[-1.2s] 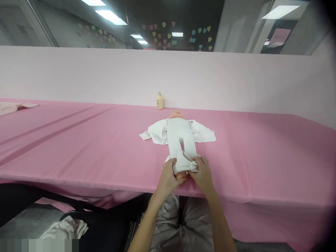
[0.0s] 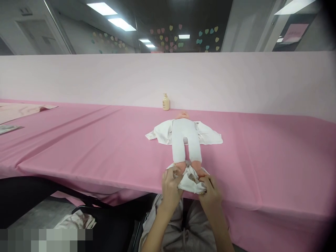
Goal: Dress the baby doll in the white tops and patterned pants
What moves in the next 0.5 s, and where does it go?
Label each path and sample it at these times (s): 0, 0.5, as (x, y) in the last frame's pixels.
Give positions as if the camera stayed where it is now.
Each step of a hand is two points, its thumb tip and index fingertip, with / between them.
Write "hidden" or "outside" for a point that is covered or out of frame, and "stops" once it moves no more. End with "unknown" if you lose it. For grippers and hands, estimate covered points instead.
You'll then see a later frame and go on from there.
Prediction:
white patterned baby pants: (191, 182) (191, 189)
left hand: (183, 176)/(184, 179) (183, 183)/(187, 186)
right hand: (202, 181)/(199, 181) (200, 191)/(199, 191)

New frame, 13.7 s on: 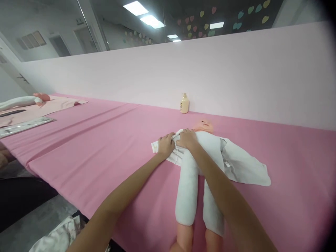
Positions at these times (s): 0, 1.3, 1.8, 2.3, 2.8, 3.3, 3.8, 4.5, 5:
baby doll with white cloth body: (204, 150) (206, 150) (207, 148) (205, 155) (207, 153) (204, 150) hidden hidden (185, 139)
white long-sleeved baby top: (235, 162) (236, 163) (235, 163) (240, 162) (244, 164) (246, 165) (226, 166) (215, 161) (214, 161)
left hand: (172, 142)/(175, 135) (166, 141)/(169, 136) (181, 143)/(181, 138) unknown
right hand: (179, 140)/(181, 136) (186, 136)/(183, 132) (183, 138)/(179, 130) (197, 142)/(196, 135) (225, 142)/(220, 140) (226, 145)/(221, 143) (233, 149)/(225, 147) (229, 149)/(225, 152) (227, 154)/(224, 153)

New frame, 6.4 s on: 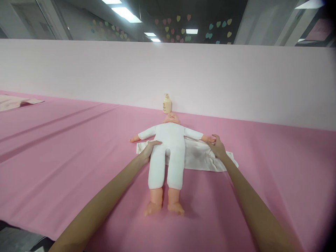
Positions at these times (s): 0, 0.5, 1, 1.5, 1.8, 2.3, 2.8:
baby doll with white cloth body: (170, 140) (170, 140) (161, 132) (134, 128) (134, 130) (135, 130) (137, 130)
white long-sleeved baby top: (198, 156) (200, 156) (200, 156) (200, 156) (200, 156) (200, 156) (186, 154)
left hand: (162, 142)/(164, 144) (163, 143)/(167, 146) (152, 129)/(155, 131) (124, 128)/(123, 124) (121, 130)/(121, 127) (121, 131)/(121, 128) (127, 127)/(128, 123)
right hand: (207, 141)/(212, 135) (185, 141)/(183, 145) (166, 131)/(167, 129) unknown

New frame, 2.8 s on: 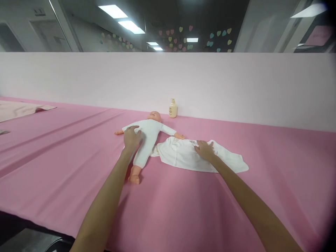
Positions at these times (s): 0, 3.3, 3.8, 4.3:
left hand: (139, 130)/(140, 126) outside unknown

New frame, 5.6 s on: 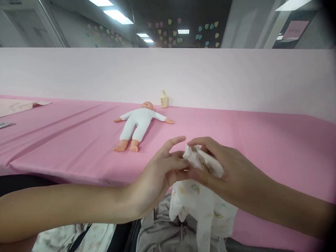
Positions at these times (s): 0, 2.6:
white long-sleeved baby top: (202, 198) (186, 194)
left hand: (189, 161)/(192, 139) (172, 222)/(171, 160)
right hand: (195, 165)/(187, 149) (189, 174)/(184, 170)

